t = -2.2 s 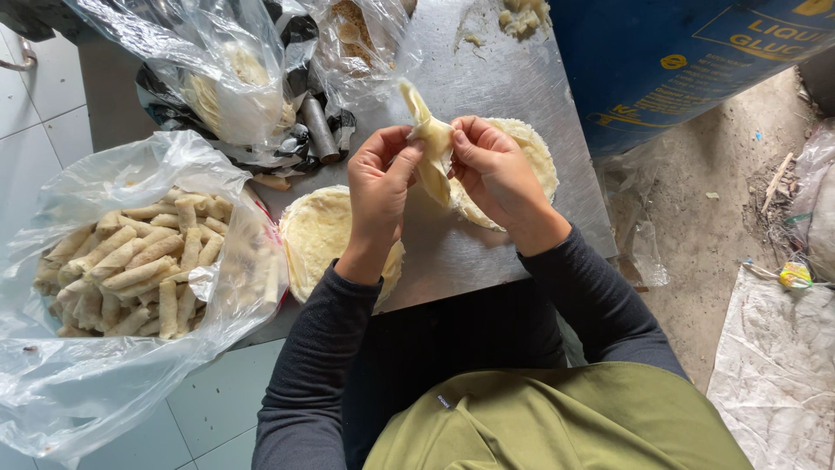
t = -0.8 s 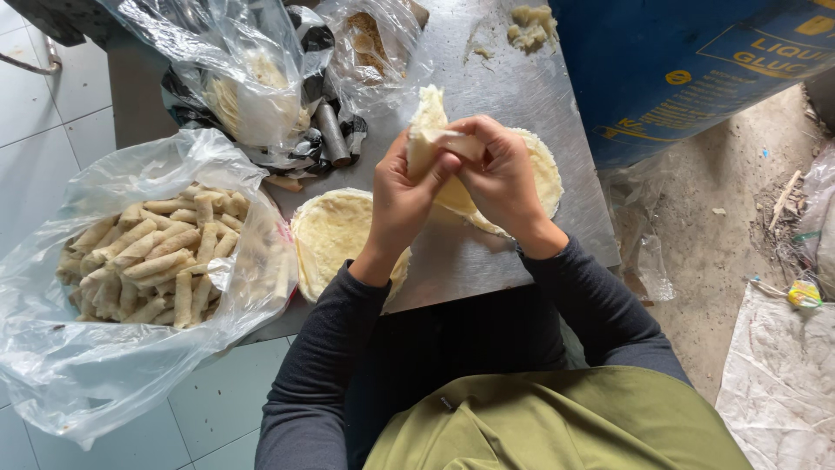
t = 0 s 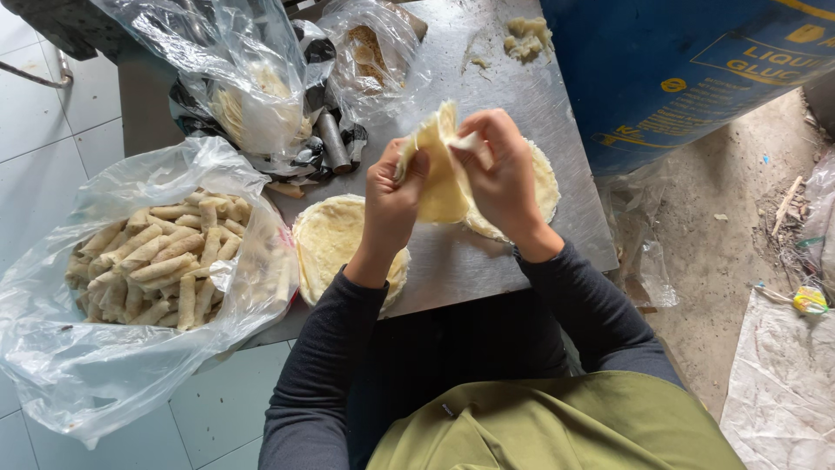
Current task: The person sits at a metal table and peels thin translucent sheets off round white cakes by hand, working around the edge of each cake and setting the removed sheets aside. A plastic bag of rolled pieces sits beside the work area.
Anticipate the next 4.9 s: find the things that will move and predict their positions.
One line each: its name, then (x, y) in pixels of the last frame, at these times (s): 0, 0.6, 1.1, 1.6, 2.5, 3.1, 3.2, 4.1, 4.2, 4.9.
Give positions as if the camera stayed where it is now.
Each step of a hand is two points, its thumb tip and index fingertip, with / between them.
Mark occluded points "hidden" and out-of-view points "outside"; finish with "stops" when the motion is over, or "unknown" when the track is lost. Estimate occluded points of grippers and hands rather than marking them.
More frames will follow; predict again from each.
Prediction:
bunch of thin round pastry sheets: (433, 167) (422, 167) (427, 161) (389, 119) (376, 134) (377, 132) (377, 132) (385, 130) (387, 132) (408, 136)
thin translucent pastry sheet: hidden (470, 167) (481, 179) (560, 120) (500, 182) (502, 186) (502, 186) (502, 186) (502, 186) (493, 202)
left hand: (428, 152)/(437, 143) (436, 174)/(439, 140) (409, 146)/(425, 131) (329, 131)/(349, 111) (340, 130)/(354, 110) (340, 131)/(354, 111) (343, 132)/(357, 112) (350, 132)/(365, 112) (353, 132)/(368, 113) (366, 132)/(395, 117)
right hand: (447, 146)/(463, 130) (453, 155)/(457, 134) (477, 131)/(473, 130) (623, 84)/(608, 90) (480, 215)/(476, 207) (559, 151)/(554, 152) (562, 149)/(565, 157) (529, 228)/(531, 211) (525, 237)/(521, 225) (495, 243)/(500, 204)

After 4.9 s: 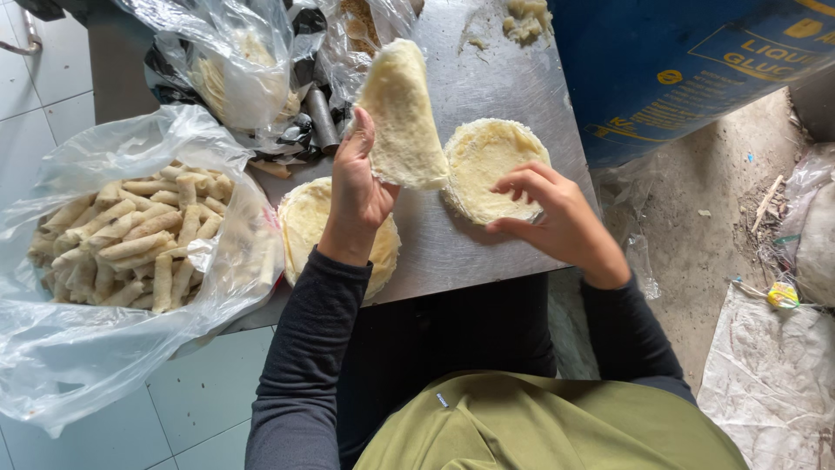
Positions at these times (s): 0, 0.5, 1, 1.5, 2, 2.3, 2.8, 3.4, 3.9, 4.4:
bunch of thin round pastry sheets: (401, 117) (424, 107) (414, 112) (424, 123) (438, 162) (433, 157) (440, 157) (432, 137) (431, 152) (433, 142)
left hand: (357, 111)/(387, 96) (448, 154)/(424, 113) (407, 126)/(411, 98) (418, 134)/(427, 121) (424, 130)/(427, 116) (403, 124)/(406, 119) (422, 135)/(416, 118) (403, 130)/(423, 111) (385, 149)/(432, 108) (418, 129)/(438, 125)
right hand: (487, 231)/(494, 191) (458, 104)/(452, 103) (429, 148)/(442, 118) (429, 136)/(442, 121) (451, 116)/(428, 119) (433, 140)/(425, 116) (440, 125)/(438, 113) (472, 90)/(464, 85) (466, 109)/(472, 97) (456, 105)/(461, 102)

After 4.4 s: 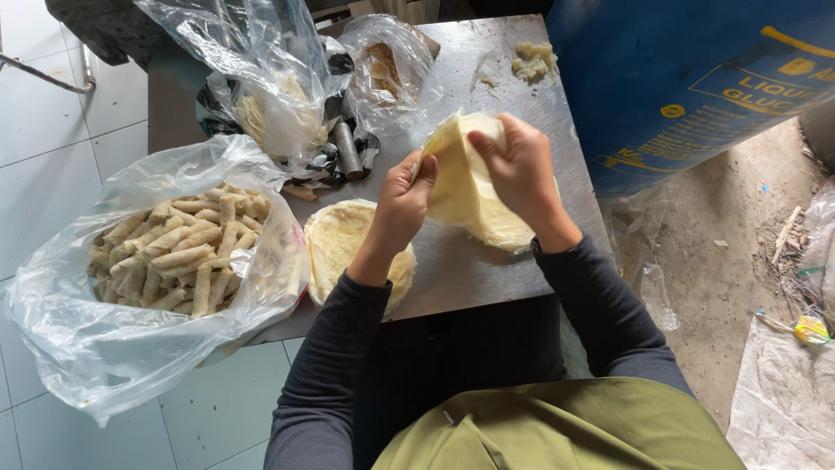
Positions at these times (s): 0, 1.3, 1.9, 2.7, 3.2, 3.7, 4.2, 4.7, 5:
bunch of thin round pastry sheets: (447, 170) (395, 141) (400, 142) (406, 144) (406, 145) (415, 147) (421, 145) (437, 163) (436, 161)
thin translucent pastry sheet: (484, 170) (503, 192) (504, 195) (504, 201) stops
left hand: (433, 158)/(452, 154) (359, 136)/(376, 120) (367, 137)/(384, 122) (374, 139)/(388, 124) (375, 141)/(387, 124) (377, 137)/(405, 125) (432, 165)/(429, 133) (431, 164)/(431, 143) (425, 161)/(429, 140)
right hand: (469, 136)/(474, 134) (492, 197)/(485, 187) (495, 226)/(490, 197) (506, 159)/(510, 152) (507, 152)/(512, 148) (489, 155)/(501, 134) (445, 174)/(450, 160) (450, 167)/(450, 151) (461, 149)/(456, 143)

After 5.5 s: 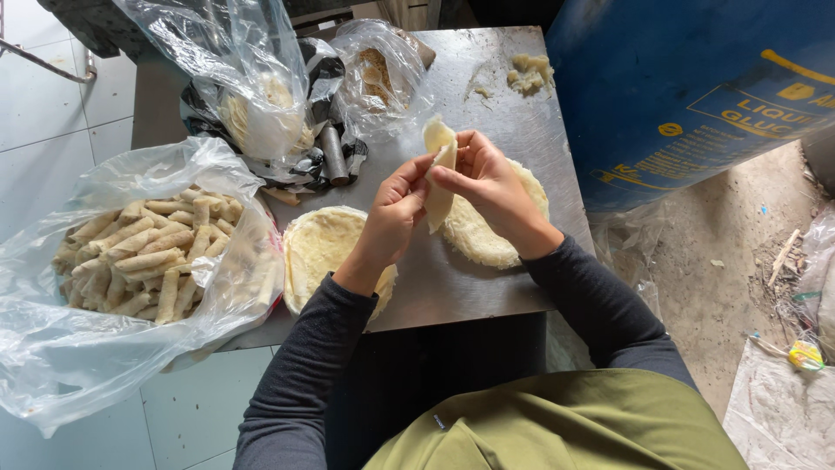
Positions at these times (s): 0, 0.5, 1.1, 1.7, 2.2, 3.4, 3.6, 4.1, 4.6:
bunch of thin round pastry sheets: (440, 172) (440, 167) (465, 146) (447, 158) (447, 160) (412, 252) (409, 221) (366, 239) (363, 246)
thin translucent pastry sheet: hidden hidden hidden hidden hidden (511, 224) (531, 178) (493, 203) (497, 209)
left hand: (425, 183)/(441, 156) (435, 185)/(447, 155) (465, 134)/(460, 105) (451, 144)/(454, 132) (455, 146)/(453, 135) (484, 213)/(505, 169) (481, 160)/(486, 158) (452, 231)/(454, 234) (473, 233)/(470, 215)
right hand: (446, 165)/(442, 150) (435, 180)/(438, 149) (485, 135)/(482, 124) (469, 143)/(470, 133) (476, 137)/(470, 123) (542, 169)/(534, 165) (550, 147)/(551, 139) (531, 242)/(515, 239) (532, 251)/(516, 235)

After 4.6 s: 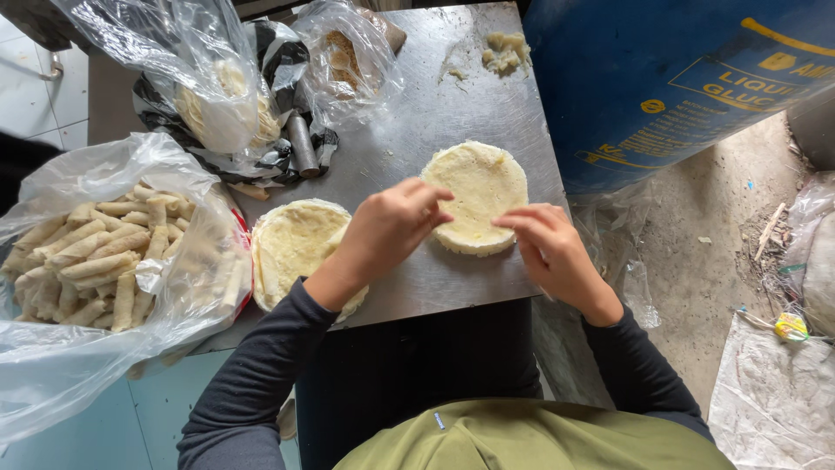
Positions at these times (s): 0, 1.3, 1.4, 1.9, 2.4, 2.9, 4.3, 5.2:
bunch of thin round pastry sheets: (337, 239) (555, 344) (579, 356) (591, 365) (582, 352) (572, 348) (579, 329) (560, 332)
left hand: (450, 220)/(447, 201) (545, 338)/(535, 304) (572, 360)/(571, 334) (574, 344)/(585, 335) (583, 359)/(588, 344) (562, 344)/(570, 328) (569, 324)/(580, 306) (550, 323)/(557, 302)
right hand: (513, 236)/(495, 221) (586, 346)/(576, 314) (593, 357)/(597, 330) (609, 375)/(622, 356) (603, 359)/(600, 354) (604, 344)/(596, 332) (581, 325)/(595, 309) (582, 322)/(582, 305)

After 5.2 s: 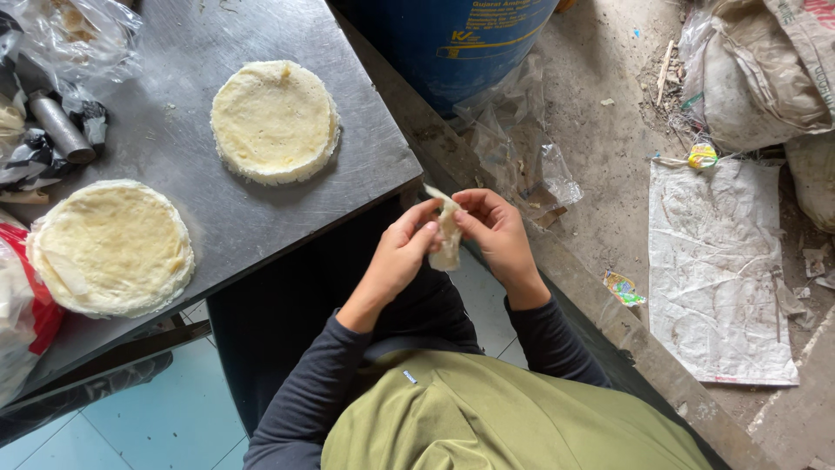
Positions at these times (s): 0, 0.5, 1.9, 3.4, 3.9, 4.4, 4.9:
bunch of thin round pastry sheets: (445, 231) (457, 234) (440, 246) (421, 220) (392, 241) (328, 265) (296, 281)
left hand: (433, 226)/(438, 205) (313, 276)/(298, 247) (440, 231)/(450, 223) (420, 223)/(425, 218) (366, 221)/(377, 212) (310, 254)/(293, 233) (271, 279)/(264, 258)
right hand: (457, 213)/(455, 198) (477, 213)/(471, 199) (468, 221)/(462, 219) (441, 218)/(437, 205) (416, 212)/(407, 210) (341, 245)/(338, 240) (307, 249)/(314, 241)

